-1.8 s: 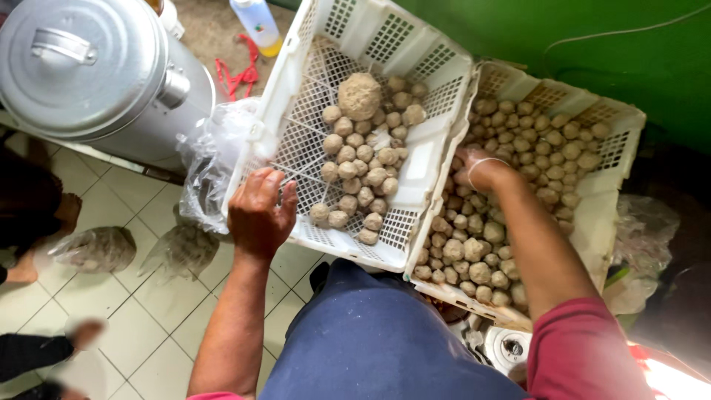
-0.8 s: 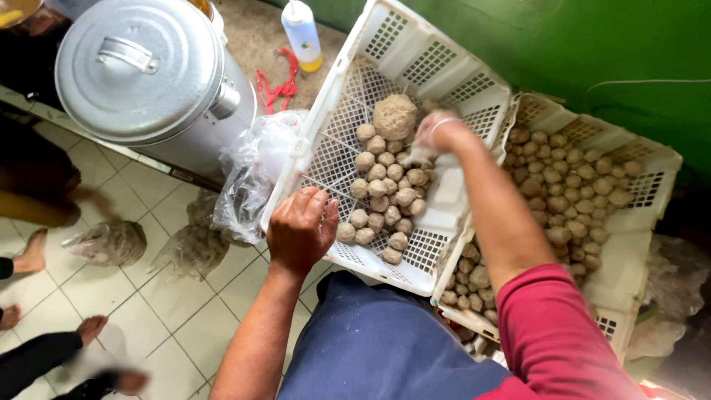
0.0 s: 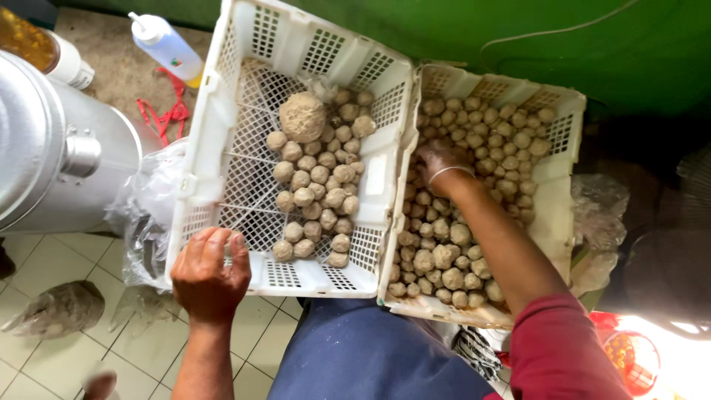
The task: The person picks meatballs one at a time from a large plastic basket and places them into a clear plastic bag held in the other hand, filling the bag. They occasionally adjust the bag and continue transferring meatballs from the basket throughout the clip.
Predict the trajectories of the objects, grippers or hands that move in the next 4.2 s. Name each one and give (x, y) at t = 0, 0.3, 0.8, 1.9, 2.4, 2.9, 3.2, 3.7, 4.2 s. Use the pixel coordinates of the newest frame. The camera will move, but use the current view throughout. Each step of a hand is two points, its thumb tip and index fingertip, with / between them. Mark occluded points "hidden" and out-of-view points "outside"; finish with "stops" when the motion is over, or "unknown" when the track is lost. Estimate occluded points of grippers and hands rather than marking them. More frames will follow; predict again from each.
right hand: (419, 168)/(419, 152) (435, 173)/(429, 152) (468, 151)/(464, 134) (483, 198)/(491, 184) (484, 201)/(466, 172) (460, 229)/(456, 221) (397, 228)/(395, 205) (433, 269)/(422, 246) (383, 239)/(381, 227)

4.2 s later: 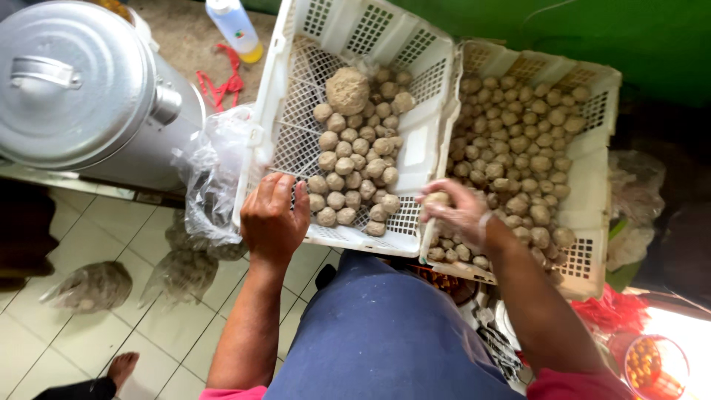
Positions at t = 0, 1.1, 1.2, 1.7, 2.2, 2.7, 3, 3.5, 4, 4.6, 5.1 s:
handful of beige meatballs: hidden hidden (539, 211) (509, 197) (475, 182) (291, 174) hidden hidden hidden hidden hidden
left hand: (300, 185)/(290, 179) (283, 191)/(280, 194) (285, 190)/(280, 194) (301, 182)/(294, 185) (305, 181)/(295, 182) (263, 199)/(252, 183) (288, 195)/(275, 184) (280, 191)/(270, 187) (282, 188)/(275, 182) (283, 190)/(276, 186) (274, 190)/(266, 190)
right hand: (423, 206)/(419, 197) (504, 227)/(496, 207) (517, 232)/(512, 218) (518, 230)/(522, 236) (477, 157)/(465, 147) (335, 177)/(331, 159) (542, 208)/(542, 200) (493, 270)/(489, 249) (403, 211)/(390, 193) (472, 214)/(470, 189) (515, 197)/(510, 197)

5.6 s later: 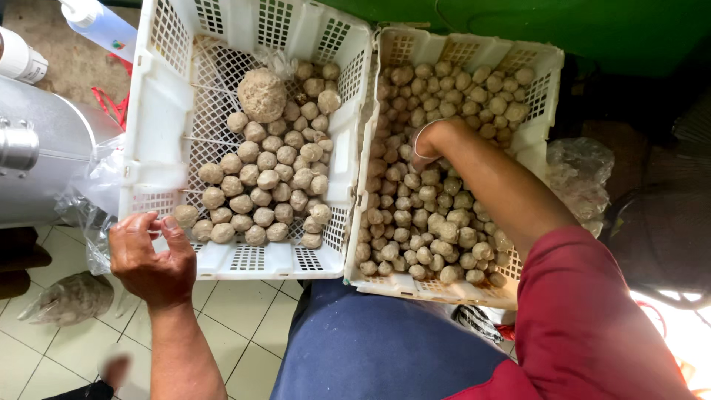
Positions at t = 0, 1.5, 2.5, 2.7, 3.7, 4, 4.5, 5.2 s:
handful of beige meatballs: hidden hidden hidden hidden (451, 213) (453, 214) (274, 217) hidden
left hand: (166, 220)/(158, 221) (180, 220)/(171, 215) (170, 224)/(168, 223) (167, 223)/(167, 222) (176, 219)/(171, 219) (177, 219)/(171, 217) (172, 218)/(169, 215) (171, 216)/(167, 219)
right hand: (423, 166)/(422, 159) (400, 203)/(380, 186) (455, 227)/(463, 197) (455, 233)/(455, 207) (438, 228)/(448, 196) (435, 211)/(429, 192) (302, 193)/(297, 173) (444, 157)/(443, 148)

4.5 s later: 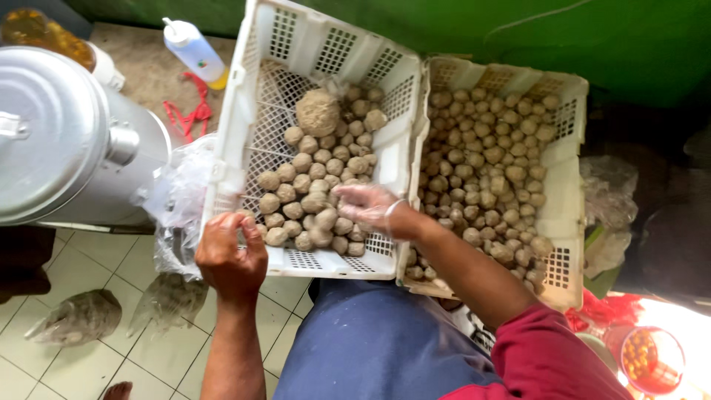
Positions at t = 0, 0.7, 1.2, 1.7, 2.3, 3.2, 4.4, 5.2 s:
clear plastic bag with red print: hidden hidden hidden (180, 182) (206, 184) (248, 177) (395, 252) (405, 237)
left hand: (246, 218)/(243, 215) (241, 218)/(237, 220) (196, 244)/(194, 239) (180, 243)/(163, 234) (198, 236)/(182, 224) (188, 222)/(126, 174) (375, 233)/(385, 218) (347, 232)/(350, 239)
right hand: (350, 203)/(344, 186) (473, 176)/(471, 169) (448, 154)/(442, 141) (383, 178)/(376, 157) (242, 196)/(237, 150) (331, 187)/(320, 177) (431, 214)/(418, 206) (418, 197)/(411, 181)

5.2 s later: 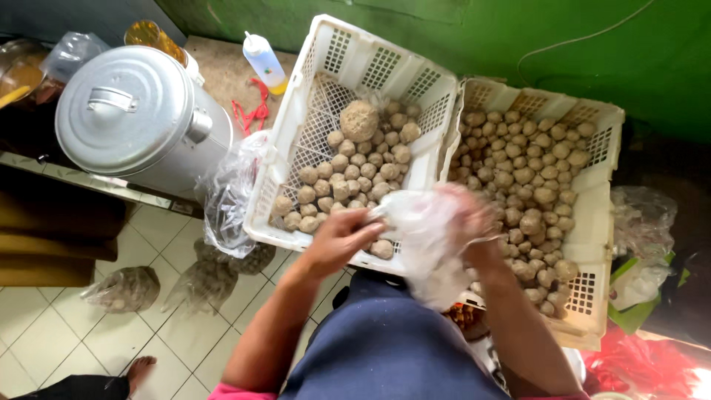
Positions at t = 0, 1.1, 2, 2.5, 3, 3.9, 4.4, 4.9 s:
clear plastic bag with red print: (428, 239) (352, 190) (352, 206) (347, 212) (359, 211) (356, 214) (357, 221) (364, 221)
left hand: (374, 226)/(376, 233) (319, 282)/(335, 258) (293, 272)/(284, 243) (320, 205)/(318, 191) (362, 228)/(354, 194) (338, 209)/(337, 194) (332, 209)/(335, 209) (338, 205)/(339, 217)
right hand: (444, 205)/(439, 190) (357, 220)/(345, 189) (385, 239)/(382, 192) (364, 258)/(365, 233) (485, 240)/(475, 225) (388, 260)/(387, 238) (462, 237)/(464, 229) (465, 207)/(468, 192)

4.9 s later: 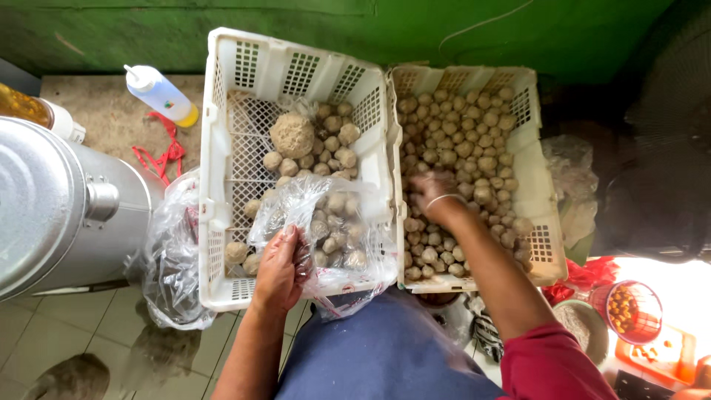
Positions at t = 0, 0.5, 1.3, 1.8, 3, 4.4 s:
left hand: (291, 229)/(297, 242) (296, 227)/(303, 240) (282, 231)/(290, 244) (281, 231)/(288, 243) (286, 233)/(296, 242) (282, 244)/(292, 252)
right hand: (414, 190)/(413, 175) (392, 227)/(388, 207) (406, 185)/(399, 168) (410, 217)/(400, 198) (443, 194)/(442, 183) (389, 279)/(366, 229)

